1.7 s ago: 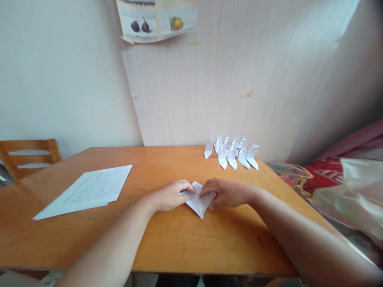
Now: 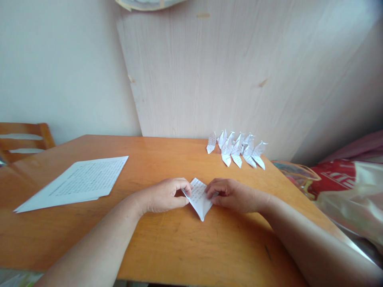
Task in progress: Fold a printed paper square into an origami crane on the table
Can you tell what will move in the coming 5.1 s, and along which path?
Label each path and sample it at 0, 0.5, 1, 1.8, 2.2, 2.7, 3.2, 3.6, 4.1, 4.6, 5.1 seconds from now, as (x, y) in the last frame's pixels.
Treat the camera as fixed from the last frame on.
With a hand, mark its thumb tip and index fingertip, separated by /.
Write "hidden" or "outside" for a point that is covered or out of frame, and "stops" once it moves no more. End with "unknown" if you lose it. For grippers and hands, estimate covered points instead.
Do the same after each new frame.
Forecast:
left hand: (187, 202)/(191, 199) (194, 208)/(190, 196) (191, 194)/(194, 186) (191, 190)/(195, 189) (191, 187)/(195, 185) (188, 187)/(192, 182) (184, 187)/(184, 186) (187, 189)/(186, 188) (191, 192)/(188, 184) (191, 188)/(192, 190) (192, 192)/(189, 186)
right hand: (214, 201)/(209, 203) (213, 196)/(209, 199) (211, 187)/(210, 190) (207, 197)/(205, 191) (208, 192)/(209, 191) (207, 187)/(211, 191) (207, 187)/(213, 193) stops

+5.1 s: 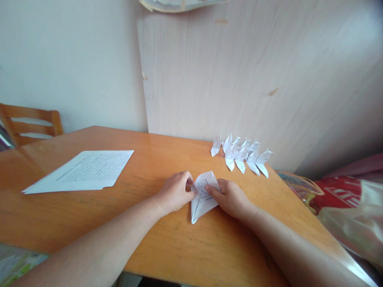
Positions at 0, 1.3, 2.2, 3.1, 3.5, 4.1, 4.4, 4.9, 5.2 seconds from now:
left hand: (194, 192)/(192, 186) (195, 190)/(195, 189) (195, 191)/(195, 190) (197, 193)/(194, 190) (197, 193)/(194, 190) (196, 193)/(194, 186) (196, 193)/(194, 187) (198, 190)/(200, 192) (205, 195)/(200, 192)
right hand: (207, 187)/(215, 196) (208, 178)/(209, 185) (213, 193)/(219, 195) (228, 188)/(230, 193) (224, 197)/(220, 198) (216, 193)/(217, 195) (214, 191)/(218, 196) (212, 191)/(218, 195) (216, 184)/(219, 191)

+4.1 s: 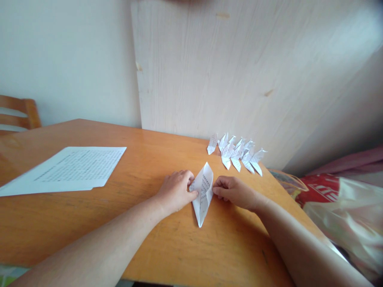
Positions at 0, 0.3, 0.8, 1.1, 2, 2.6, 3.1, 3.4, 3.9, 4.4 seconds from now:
folded printed paper square: (202, 193) (202, 193) (202, 195) (203, 194) (205, 194) (208, 197) (209, 193) (209, 193) (210, 194) (207, 192)
left hand: (194, 192)/(192, 185) (194, 192)/(192, 186) (196, 189)/(198, 190) (203, 194)/(199, 191) (205, 203)/(200, 195) (206, 204)/(201, 193) stops
right hand: (214, 191)/(215, 194) (212, 190)/(216, 194) (210, 189)/(215, 193) (214, 183)/(217, 190) (211, 173)/(213, 171) (208, 173)/(210, 168) (214, 178)/(214, 178) (211, 173)/(214, 177) (212, 171)/(215, 173) (218, 167)/(216, 168)

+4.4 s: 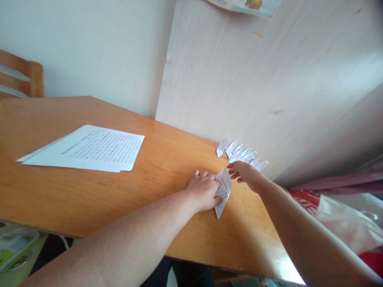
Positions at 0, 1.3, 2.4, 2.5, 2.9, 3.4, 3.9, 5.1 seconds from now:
folded printed paper square: (223, 190) (222, 190) (221, 188) (219, 190) (219, 190) (219, 190) (220, 182) (222, 177)
left hand: (224, 200)/(217, 191) (224, 200)/(217, 192) (229, 194)/(217, 193) (223, 197)/(218, 193) (212, 194)/(218, 190) (208, 190)/(217, 187) (213, 184)/(220, 177) (218, 180)/(214, 183)
right hand: (231, 169)/(228, 169) (226, 169)/(228, 172) (229, 174)/(233, 180) (230, 175)/(233, 180) (230, 182)/(224, 181) (228, 193)/(227, 195) (228, 181)/(225, 184) (225, 180)/(221, 183)

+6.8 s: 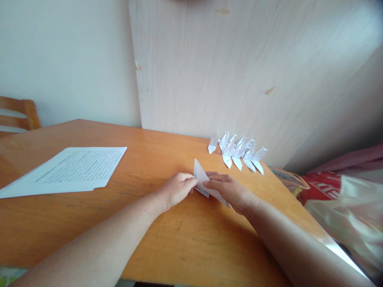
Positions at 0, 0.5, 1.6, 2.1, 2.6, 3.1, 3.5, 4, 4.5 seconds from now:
left hand: (197, 182)/(194, 192) (198, 182)/(194, 191) (196, 186)/(199, 186) (196, 183)/(203, 181) (197, 185)/(205, 184) (197, 185)/(206, 188) stops
right hand: (205, 184)/(200, 184) (207, 186)/(204, 187) (215, 180)/(211, 183) (211, 187)/(208, 192) (213, 190)/(206, 189) (219, 189)/(217, 194) (213, 213)/(213, 206) (214, 207)/(217, 211) (218, 206)/(223, 215)

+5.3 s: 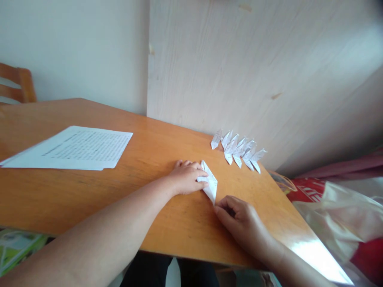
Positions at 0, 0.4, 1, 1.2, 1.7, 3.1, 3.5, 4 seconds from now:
folded printed paper square: (208, 183) (208, 182) (208, 184) (209, 183) (208, 183) (209, 167) stops
left hand: (208, 185)/(208, 178) (208, 184)/(209, 178) (205, 186)/(208, 162) (204, 186)/(207, 161) (204, 186)/(207, 160) (206, 172)/(210, 172) (206, 172)/(208, 173) (206, 171)/(206, 173)
right hand: (219, 208)/(221, 217) (225, 181)/(222, 181) (210, 174)/(209, 170) (215, 167)/(215, 164) (209, 175)/(208, 171) (226, 170)/(223, 164) (217, 179)/(219, 176) (217, 176)/(218, 177)

